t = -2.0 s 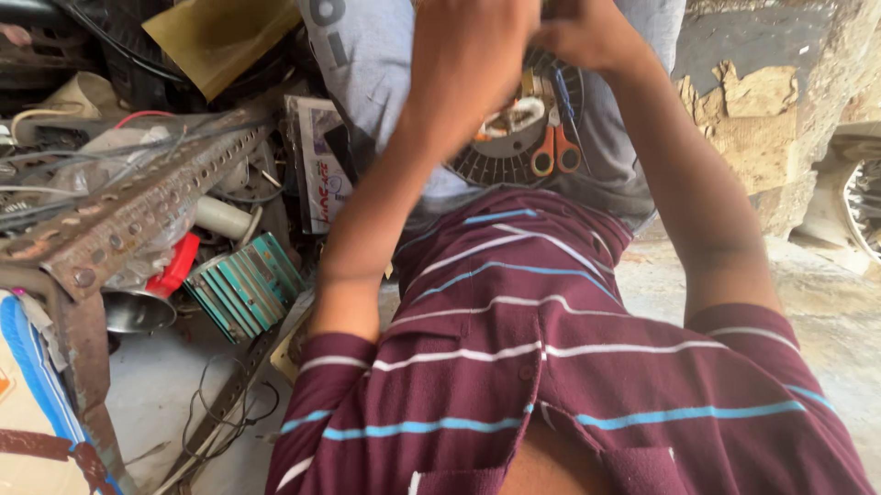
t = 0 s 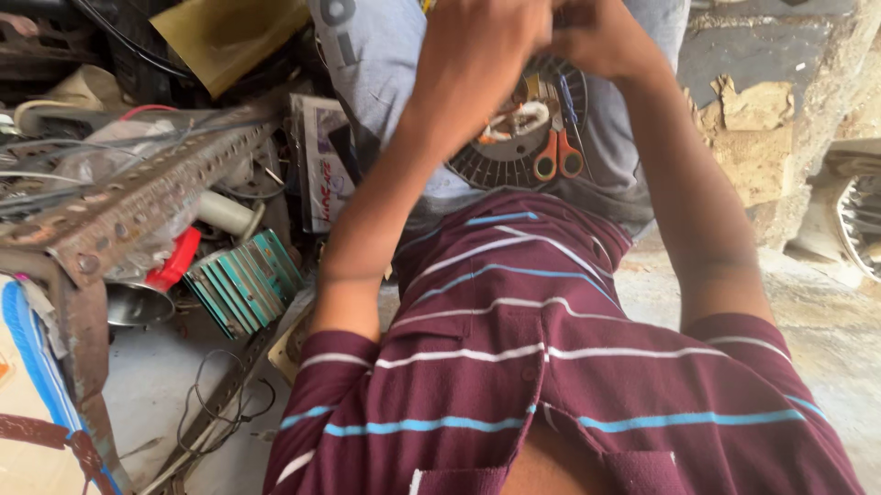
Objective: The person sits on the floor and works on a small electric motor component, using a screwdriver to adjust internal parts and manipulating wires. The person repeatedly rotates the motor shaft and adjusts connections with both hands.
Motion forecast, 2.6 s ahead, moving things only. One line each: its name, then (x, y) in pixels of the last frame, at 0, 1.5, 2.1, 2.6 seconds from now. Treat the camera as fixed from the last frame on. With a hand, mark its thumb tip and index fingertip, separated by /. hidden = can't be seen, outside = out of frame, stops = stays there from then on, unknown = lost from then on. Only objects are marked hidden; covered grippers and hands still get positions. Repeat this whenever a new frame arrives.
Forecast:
left hand: (522, 57)/(519, 58) (517, 46)/(517, 46) (489, 37)/(471, 44) (515, 34)/(510, 37)
right hand: (524, 47)/(521, 24) (523, 35)/(512, 6) (512, 158)/(513, 132) (513, 43)/(502, 28)

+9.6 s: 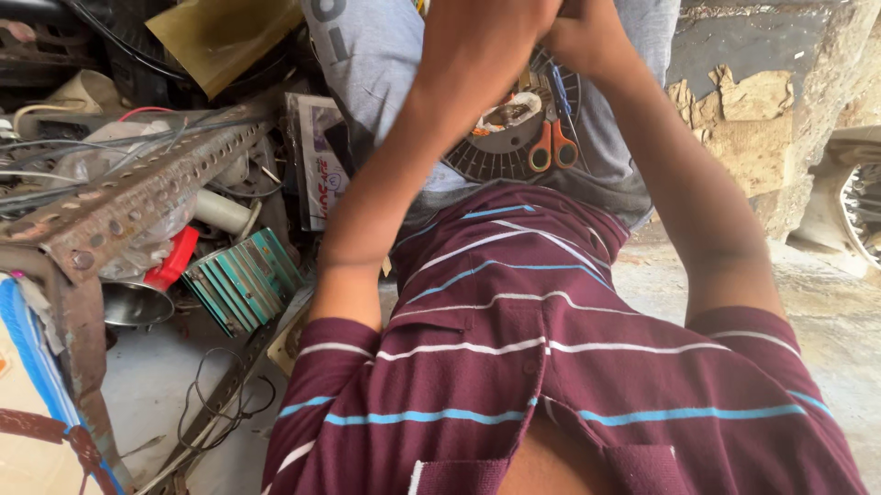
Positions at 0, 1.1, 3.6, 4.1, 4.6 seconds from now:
small motor stator with copper windings: (509, 109) (516, 91) (502, 103) (508, 97) hidden
left hand: (509, 33)/(510, 34) (542, 127)/(533, 116) (518, 38)/(512, 42) (479, 86)/(459, 91) (516, 94)/(514, 97)
right hand: (518, 22)/(519, 1) (508, 35)/(499, 22) (511, 36)/(507, 21) (509, 147)/(503, 119) (522, 47)/(519, 38)

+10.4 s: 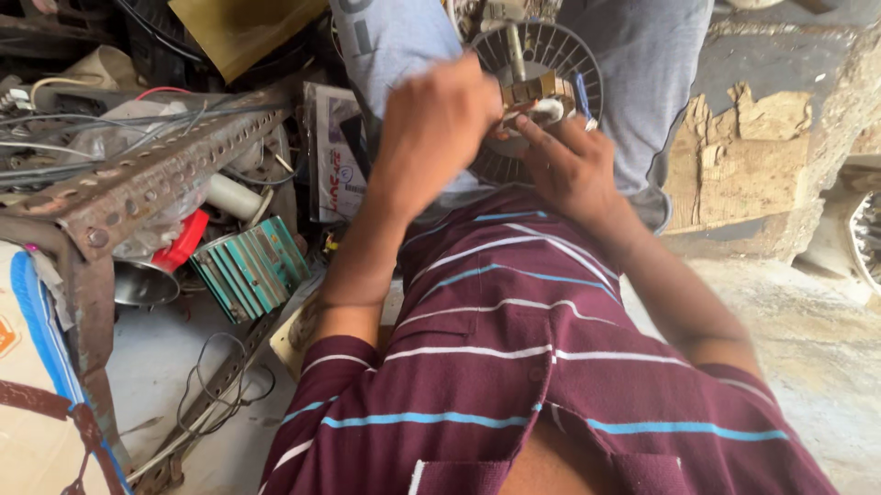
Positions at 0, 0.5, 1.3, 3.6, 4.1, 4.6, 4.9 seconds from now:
small motor stator with copper windings: (529, 102) (539, 110) (539, 110) (524, 102) (549, 103) stops
left hand: (483, 111)/(472, 117) (551, 59)/(545, 62) outside/(554, 8) (489, 57)/(476, 61) (554, 89)/(546, 93) (549, 8)/(531, 16) (533, 193)/(516, 190)
right hand: (523, 150)/(516, 119) (539, 39)/(539, 30) (532, 42)/(534, 19) (522, 154)/(517, 120) (541, 43)/(538, 27) (518, 37)/(513, 28) (549, 42)/(544, 38)

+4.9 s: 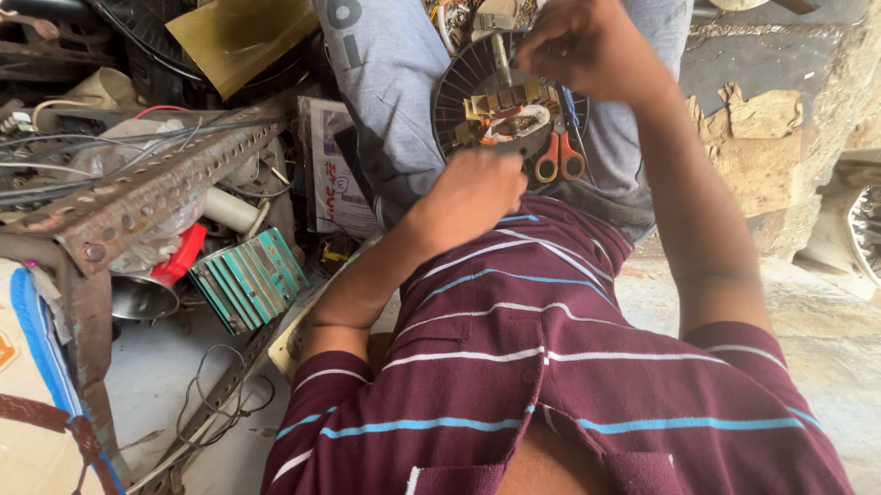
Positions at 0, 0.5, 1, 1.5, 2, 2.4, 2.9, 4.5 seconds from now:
small motor stator with copper windings: (508, 115) (509, 111) (506, 111) (510, 109) (528, 109) (515, 108) (506, 110) (506, 110)
left hand: (525, 199)/(507, 197) (479, 47)/(462, 50) (524, 148)/(510, 159) (507, 21)/(490, 20) (520, 129)/(508, 132) (480, 109)/(467, 109) unknown
right hand: (533, 52)/(528, 49) (514, 164)/(509, 130) (531, 64)/(526, 61) (514, 151)/(526, 130) (516, 75)/(515, 71) (511, 155)/(506, 126) (527, 23)/(535, 14) (506, 52)/(500, 36)

